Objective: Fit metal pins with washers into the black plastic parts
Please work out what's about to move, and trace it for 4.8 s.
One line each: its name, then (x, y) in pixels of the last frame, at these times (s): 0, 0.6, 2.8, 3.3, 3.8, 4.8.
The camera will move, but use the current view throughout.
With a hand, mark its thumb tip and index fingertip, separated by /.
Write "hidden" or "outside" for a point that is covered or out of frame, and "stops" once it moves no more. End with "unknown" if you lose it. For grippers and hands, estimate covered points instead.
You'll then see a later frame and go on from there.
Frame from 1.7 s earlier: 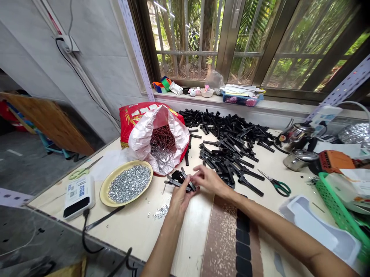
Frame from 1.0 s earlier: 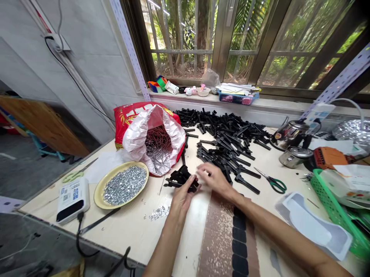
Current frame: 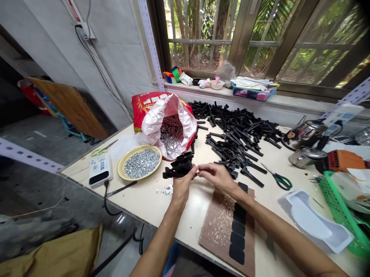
bunch of black plastic parts: (180, 166) (148, 194) hidden hidden hidden (172, 198)
handful of metal pins: hidden hidden hidden hidden (165, 145) (181, 176)
left hand: (195, 168)/(192, 164) (169, 190)/(164, 187) unknown
right hand: (203, 171)/(198, 167) (177, 169)/(175, 171) unknown

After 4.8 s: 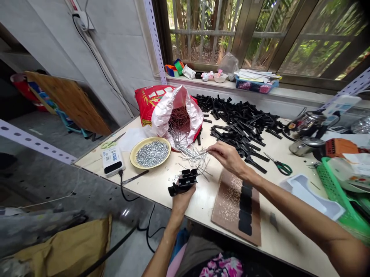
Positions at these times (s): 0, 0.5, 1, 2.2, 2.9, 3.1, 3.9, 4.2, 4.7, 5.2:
bunch of black plastic parts: (184, 182) (192, 180) (185, 178) (184, 176) (194, 173) (190, 170) (185, 168) (198, 169) (207, 168) (210, 159)
left hand: (195, 183)/(191, 179) (199, 184)/(196, 178) (198, 183)/(193, 176) (197, 180)/(192, 176) (205, 181)/(203, 177) (201, 179)/(199, 175) (201, 177)/(198, 177) (204, 180)/(203, 179) (208, 180)/(208, 176) (221, 167)/(216, 160)
right hand: (209, 152)/(205, 152) (208, 167)/(202, 162) (204, 171)/(203, 173) (202, 174)/(203, 176) (206, 157)/(204, 149) (210, 151)/(204, 148) unknown

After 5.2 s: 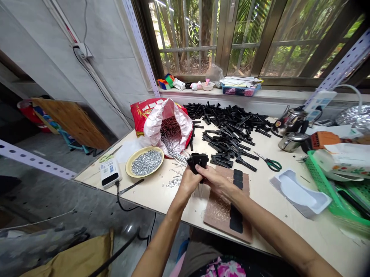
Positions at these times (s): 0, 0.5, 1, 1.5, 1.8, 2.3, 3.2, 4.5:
black plastic part with pin: hidden hidden hidden (216, 171) (212, 172) (211, 174) (229, 181) (238, 188)
left hand: (207, 170)/(204, 163) (203, 162)/(202, 161) (206, 167)/(205, 169) (215, 182)/(217, 181) (208, 192)/(210, 201) (186, 181)/(188, 182) (202, 180)/(201, 182) (213, 182)/(211, 184)
right hand: (197, 165)/(194, 166) (200, 159)/(199, 161) (201, 164)/(203, 170) (218, 157)/(213, 159) (210, 191)/(201, 187) (216, 187)/(210, 185) (215, 184)/(212, 183) (221, 185)/(221, 185)

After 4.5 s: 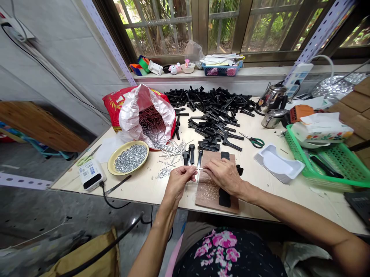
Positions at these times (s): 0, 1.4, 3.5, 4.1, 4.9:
black plastic part with pin: (222, 169) (245, 173) hidden hidden hidden
black plastic part with pin: (186, 158) (186, 158) (186, 158) (198, 167) (214, 168)
left hand: (197, 168)/(196, 171) (211, 170)/(211, 165) (156, 172)/(158, 169) (160, 164)/(162, 166) (184, 168)/(186, 169)
right hand: (205, 170)/(206, 170) (231, 166)/(233, 168) unknown

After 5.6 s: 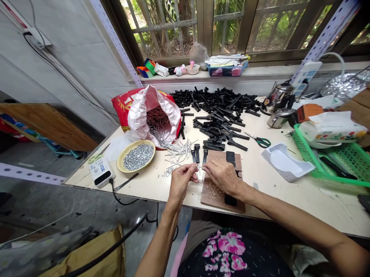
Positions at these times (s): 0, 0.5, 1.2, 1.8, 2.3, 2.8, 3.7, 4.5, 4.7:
black plastic part with pin: (221, 171) (246, 162) (247, 173) hidden hidden hidden hidden hidden hidden
black plastic part with pin: (193, 155) (193, 155) (193, 155) (193, 155) (193, 155) (200, 159) (219, 166) (229, 171) (230, 171)
left hand: (197, 166)/(198, 166) (207, 167)/(202, 159) (214, 173)/(211, 164) (211, 173)/(209, 163) (197, 174)/(199, 169) (156, 171)/(157, 170) (195, 166)/(195, 166) (204, 167)/(205, 166) (206, 167)/(206, 168)
right hand: (204, 168)/(205, 169) (231, 157)/(229, 158) (237, 173)/(233, 175) (294, 221)/(298, 229) (222, 175)/(216, 177) (191, 168)/(191, 172) (205, 169)/(199, 167) (213, 169)/(211, 168) (214, 169)/(215, 171)

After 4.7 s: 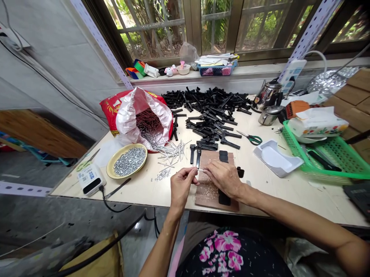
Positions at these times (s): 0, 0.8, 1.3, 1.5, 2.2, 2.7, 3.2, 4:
black plastic part with pin: (223, 172) (237, 170) (243, 179) (243, 166) (288, 194) hidden hidden hidden
black plastic part with pin: (192, 153) (192, 153) (192, 153) (192, 153) (192, 153) (192, 153) (193, 156) (196, 163)
left hand: (197, 169)/(198, 170) (207, 168)/(203, 160) (211, 177)/(206, 165) (211, 177)/(205, 165) (211, 176)/(205, 164) (193, 177)/(193, 171) (160, 172)/(162, 171) (171, 164)/(173, 167)
right hand: (206, 170)/(207, 172) (223, 168)/(219, 167) (229, 175)/(227, 177) (231, 164)/(228, 167) (266, 202)/(267, 206) (223, 172)/(220, 175) (186, 163)/(186, 166) (183, 166)/(178, 165)

